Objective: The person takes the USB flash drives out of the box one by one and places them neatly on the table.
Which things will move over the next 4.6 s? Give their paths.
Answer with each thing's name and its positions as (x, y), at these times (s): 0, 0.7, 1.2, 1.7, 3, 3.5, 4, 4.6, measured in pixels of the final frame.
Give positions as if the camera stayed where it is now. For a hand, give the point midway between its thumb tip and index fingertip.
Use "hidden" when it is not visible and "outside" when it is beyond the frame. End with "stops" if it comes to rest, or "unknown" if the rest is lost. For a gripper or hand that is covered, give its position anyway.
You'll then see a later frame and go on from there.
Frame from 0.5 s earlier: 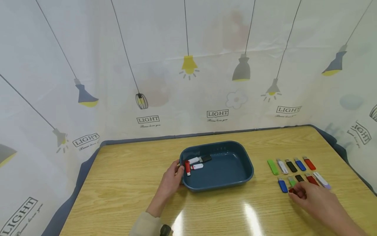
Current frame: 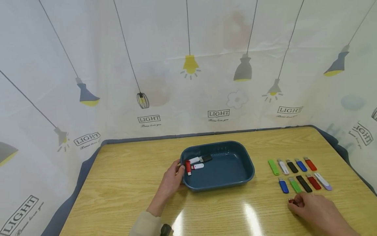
black USB drive: (206, 158) (206, 158) (206, 158) (206, 158) (205, 162) (206, 164) (207, 165) (208, 167)
right hand: (287, 203) (288, 201) (271, 168) (235, 160) (202, 163) (205, 163) (207, 165) (209, 166)

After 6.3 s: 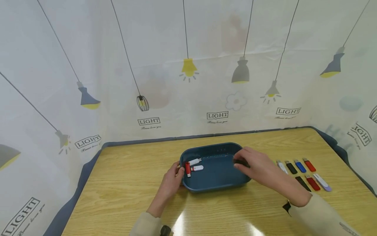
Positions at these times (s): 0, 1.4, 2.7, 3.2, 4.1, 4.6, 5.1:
black USB drive: (240, 161) (301, 187) (305, 204) stops
right hand: (233, 162) (290, 186) (297, 200) (298, 201) (247, 170) (214, 161) (199, 164)

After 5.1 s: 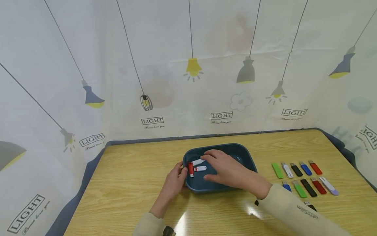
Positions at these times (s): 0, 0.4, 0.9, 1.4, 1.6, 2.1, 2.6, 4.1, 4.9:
white and red USB drive: (200, 168) (200, 168) (196, 169) (197, 171) (197, 172) (199, 173) (201, 170) (284, 182) (323, 202)
right hand: (202, 166) (196, 167) (194, 169) (196, 169) (196, 169) (199, 170) (200, 168) (277, 179) (315, 202)

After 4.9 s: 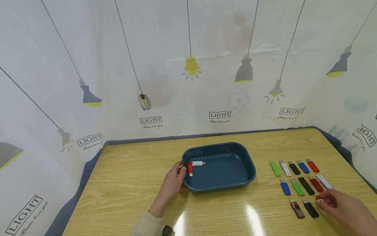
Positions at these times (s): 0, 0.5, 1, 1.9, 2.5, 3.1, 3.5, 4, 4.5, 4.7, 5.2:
white and red USB drive: (320, 200) (321, 204) (322, 208) hidden hidden hidden (321, 204) stops
red USB drive: (190, 169) (190, 169) (190, 169) (190, 169) (190, 169) (190, 169) (191, 172) (206, 180) stops

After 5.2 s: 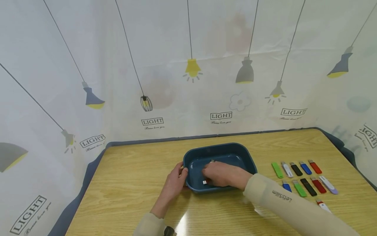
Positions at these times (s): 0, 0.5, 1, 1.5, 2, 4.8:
red USB drive: (208, 181) (210, 174) (221, 167) (237, 170) (261, 177) (334, 204)
right hand: (207, 178) (209, 173) (219, 168) (234, 170) (255, 178) (318, 189)

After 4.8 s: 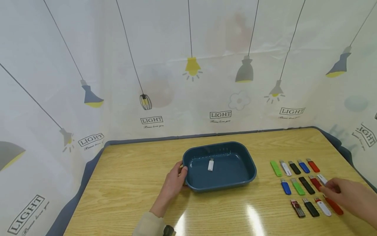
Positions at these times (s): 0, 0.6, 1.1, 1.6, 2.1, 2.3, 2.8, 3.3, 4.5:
right hand: (316, 187) (268, 160) (236, 153) (219, 153) (215, 161) stops

